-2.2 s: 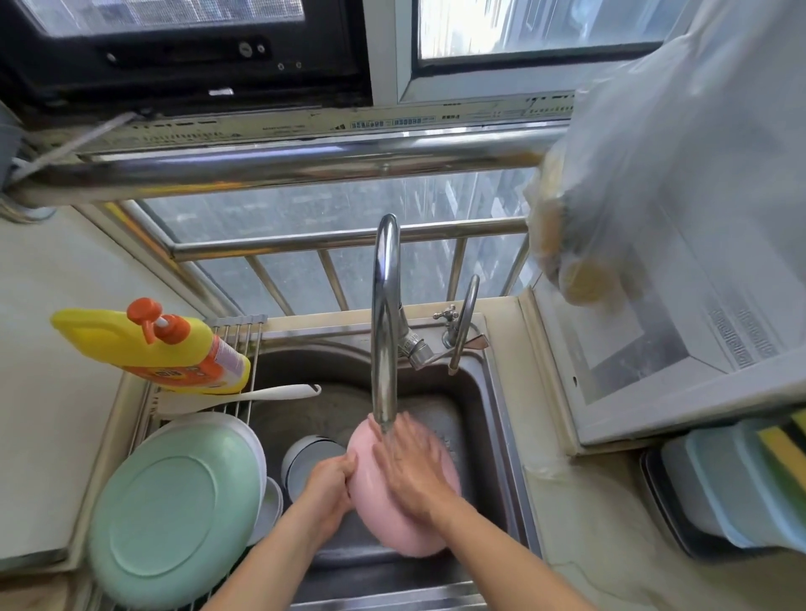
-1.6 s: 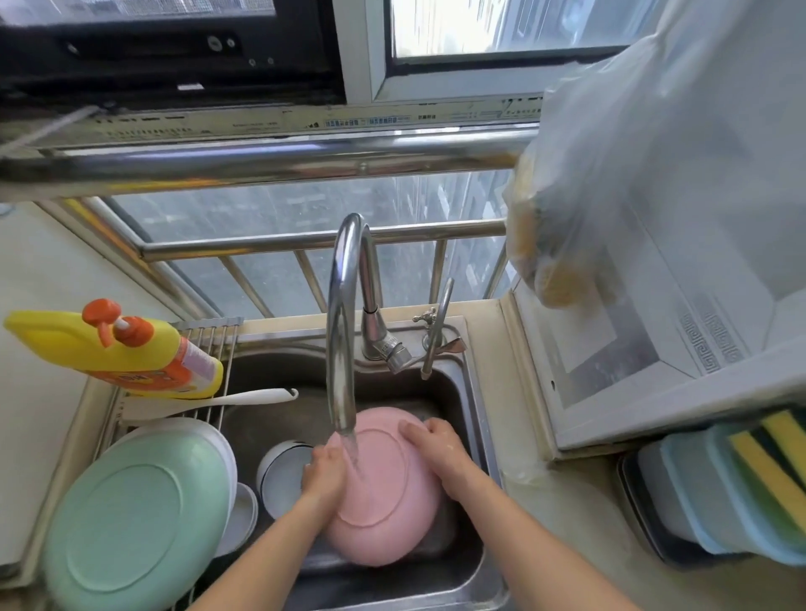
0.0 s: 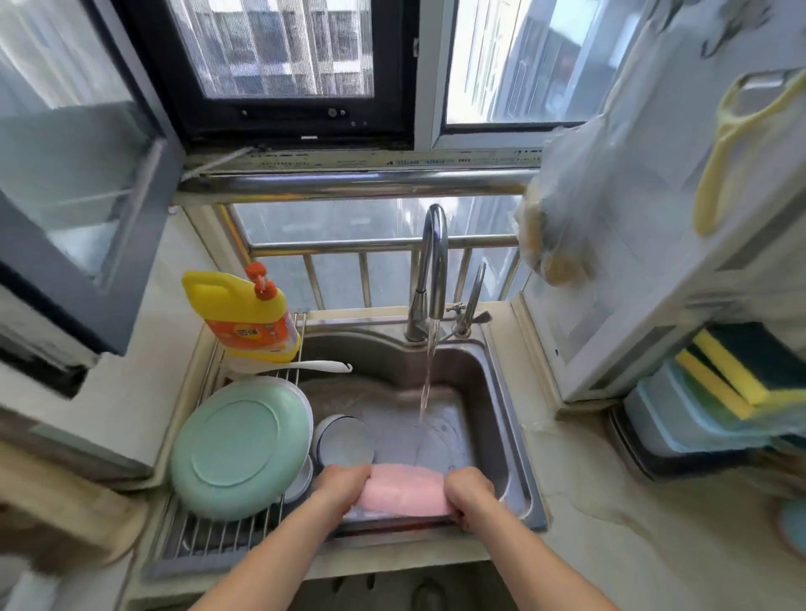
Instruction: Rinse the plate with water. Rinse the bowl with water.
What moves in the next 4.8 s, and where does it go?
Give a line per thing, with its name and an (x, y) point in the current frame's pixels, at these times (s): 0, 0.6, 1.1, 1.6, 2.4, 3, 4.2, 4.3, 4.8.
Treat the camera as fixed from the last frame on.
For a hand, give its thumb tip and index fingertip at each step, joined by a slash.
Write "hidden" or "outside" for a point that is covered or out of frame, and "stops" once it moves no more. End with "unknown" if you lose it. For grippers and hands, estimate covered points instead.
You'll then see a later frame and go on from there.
pink plate: (404, 491) (267, 463) (238, 450) (239, 442) stops
pale blue patterned bowl: (345, 443) (345, 443) (345, 443) (345, 443) (369, 440) (421, 420) (419, 420) (420, 420) (408, 430)
white bowl with dark motif: hidden hidden hidden hidden (364, 411) (412, 395) (432, 409) stops
left hand: (372, 469)/(356, 482) (243, 473)/(191, 445) (242, 475)/(205, 425) (340, 475)/(347, 472) (348, 446)/(347, 428) (411, 428)/(398, 409) (405, 443)/(406, 423) (405, 442)/(407, 423) (393, 453)/(399, 420)
right hand: (457, 479)/(455, 484) (310, 470)/(318, 453) (266, 450)/(280, 423) (374, 456)/(365, 463) (405, 440)/(400, 440) (437, 420)/(442, 413) (438, 422)/(440, 411) (440, 419)/(440, 414) (413, 431)/(410, 430)

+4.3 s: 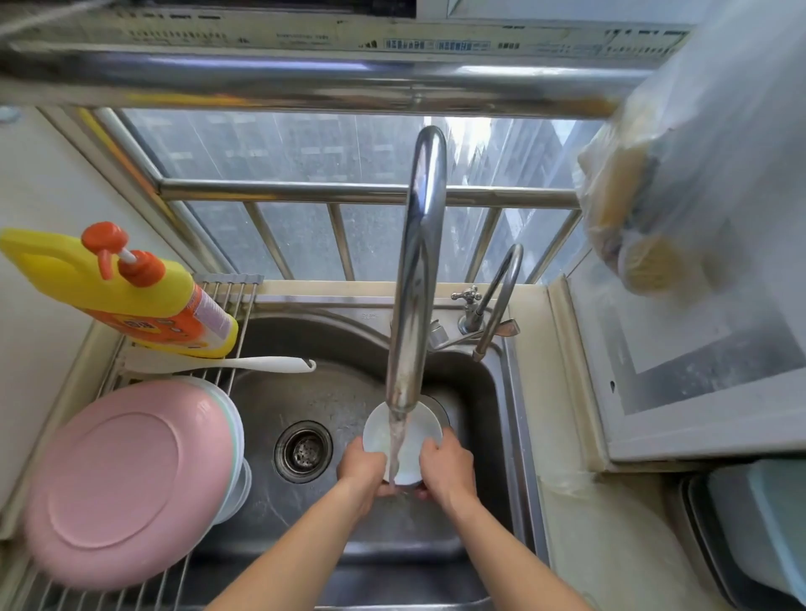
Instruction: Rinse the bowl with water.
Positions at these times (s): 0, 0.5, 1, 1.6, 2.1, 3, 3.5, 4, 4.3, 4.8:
pale blue patterned bowl: (402, 441) (381, 467) (386, 478) (385, 469) (387, 491) (363, 454) (369, 490) (362, 535) (345, 534) (323, 525)
left hand: (380, 467)/(385, 440) (354, 499)/(372, 446) (357, 488)/(375, 452) (365, 458)/(365, 435) (353, 443)/(374, 463) (338, 424)/(354, 441) (336, 444)/(351, 465) (323, 504)/(347, 520) (326, 494)/(338, 515) (301, 507)/(305, 497)
right hand: (429, 443)/(431, 430) (389, 463)/(385, 459) (366, 477)/(358, 467) (387, 440)/(386, 471) (385, 448)/(396, 479) (355, 466)/(368, 421) (376, 433)/(374, 460) (389, 484)/(381, 512) (354, 488)/(349, 516) (308, 503)/(335, 510)

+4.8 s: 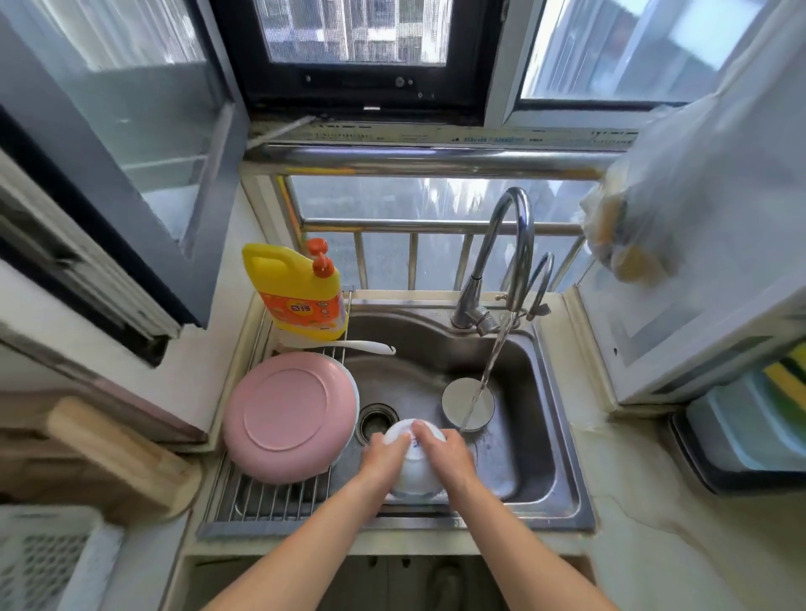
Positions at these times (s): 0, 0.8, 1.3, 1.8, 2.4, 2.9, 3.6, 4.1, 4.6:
pale blue patterned bowl: (414, 457) (282, 401) stops
white bowl with dark motif: (467, 404) (467, 404) (467, 404) (467, 404) (462, 425) (459, 439) (435, 428) (459, 436) (456, 439)
left hand: (405, 435)/(396, 442) (251, 382)/(251, 386) (262, 381)/(243, 380) (409, 417)/(418, 402) (445, 430)/(455, 440) (442, 421)/(452, 414) (408, 417)/(430, 428) (454, 415)/(461, 424) (435, 414)/(449, 424)
right hand: (415, 425)/(427, 440) (281, 373)/(307, 370) (301, 370)/(314, 369) (440, 411)/(437, 414) (445, 443)/(448, 442) (449, 420)/(442, 425) (430, 413)/(441, 429) (457, 387)/(454, 400) (465, 394)/(455, 411)

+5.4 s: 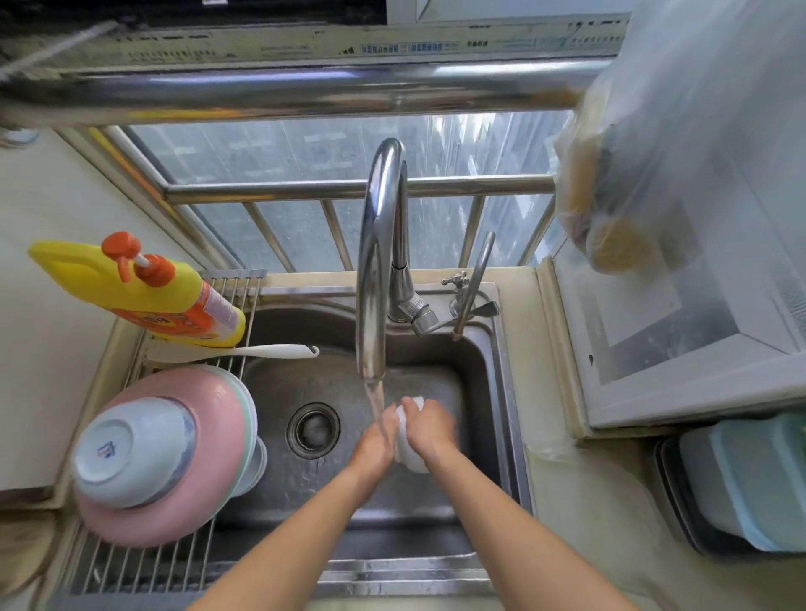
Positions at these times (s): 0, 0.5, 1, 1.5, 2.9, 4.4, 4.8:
white bowl with dark motif: (413, 435) (387, 492) (346, 505) (211, 453) (128, 440) (115, 446) (115, 446)
small white plastic bowl: (252, 466) (252, 466) hidden hidden hidden (399, 447) (397, 445)
left hand: (407, 415)/(414, 421) (375, 478)/(381, 496) (317, 447)/(324, 497) (211, 510)/(155, 418) (142, 465)/(100, 396) (402, 467)/(390, 465) (398, 462)/(387, 459)
right hand: (408, 397)/(415, 412) (365, 465)/(378, 484) (341, 464)/(337, 492) (258, 429)/(243, 436) (179, 440)/(179, 452) (431, 418)/(425, 431) (417, 420)/(415, 431)

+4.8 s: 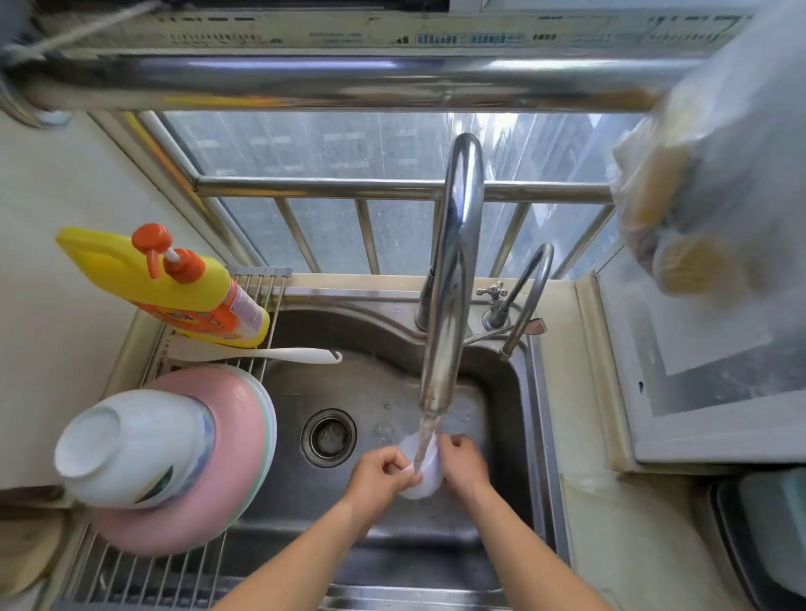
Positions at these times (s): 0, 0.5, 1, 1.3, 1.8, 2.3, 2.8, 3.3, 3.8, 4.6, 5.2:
small white plastic bowl: (421, 462) (425, 458) (406, 466) (417, 466) (403, 452) (418, 443) (414, 460) (398, 449) (418, 512) (287, 433) (67, 439)
left hand: (419, 479)/(409, 476) (426, 481)/(414, 481) (404, 511)/(431, 478) (407, 500)/(402, 490) (400, 436)/(415, 443) (406, 407)/(428, 430) (403, 417)/(408, 448) (393, 463)/(398, 451) (397, 509)/(410, 546) (221, 396)/(249, 399) outside/(22, 399)
right hand: (440, 435)/(437, 446) (449, 462)/(449, 460) (427, 460)/(409, 458) (438, 437)/(422, 456) (398, 432)/(400, 418) (414, 411)/(417, 417) (416, 433)/(402, 449) (416, 432)/(406, 443) (432, 501)/(427, 538) (291, 451)/(283, 424) outside/(60, 410)

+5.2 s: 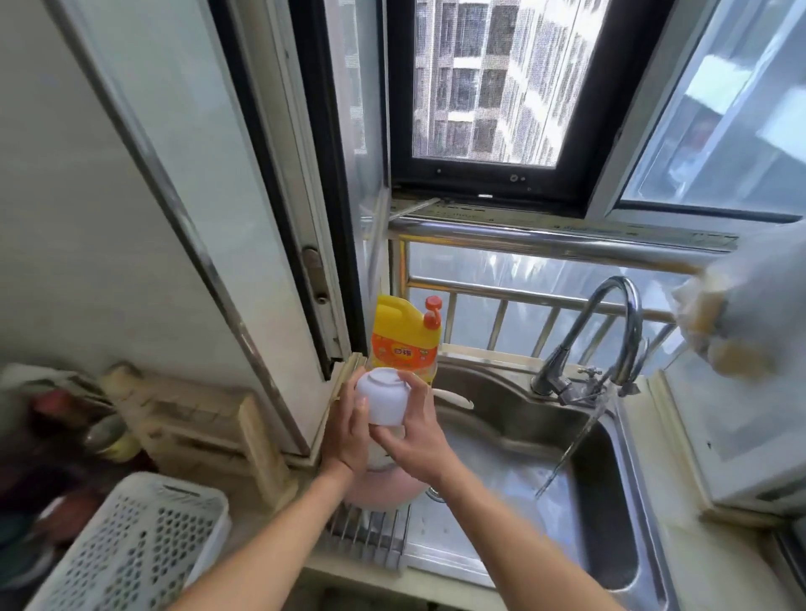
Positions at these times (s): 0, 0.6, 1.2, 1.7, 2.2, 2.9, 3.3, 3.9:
small white plastic bowl: (383, 397) (377, 413) stops
small white plastic bowl: (523, 514) (521, 514) (519, 515) (521, 508) (529, 488) (531, 493) (540, 489) (536, 478)
left hand: (363, 396)/(367, 371) (367, 419)/(355, 388) (490, 497)/(499, 495) (503, 531)/(516, 537) (515, 458)/(515, 495) (509, 469)/(518, 496) (526, 467)/(534, 481) (516, 469)/(525, 468)
right hand: (369, 424)/(397, 377) (367, 440)/(396, 385) (507, 526)/(506, 528) (502, 537)/(507, 544) (530, 462)/(526, 479) (532, 468)/(529, 480) (531, 500)/(527, 510) (522, 468)/(519, 485)

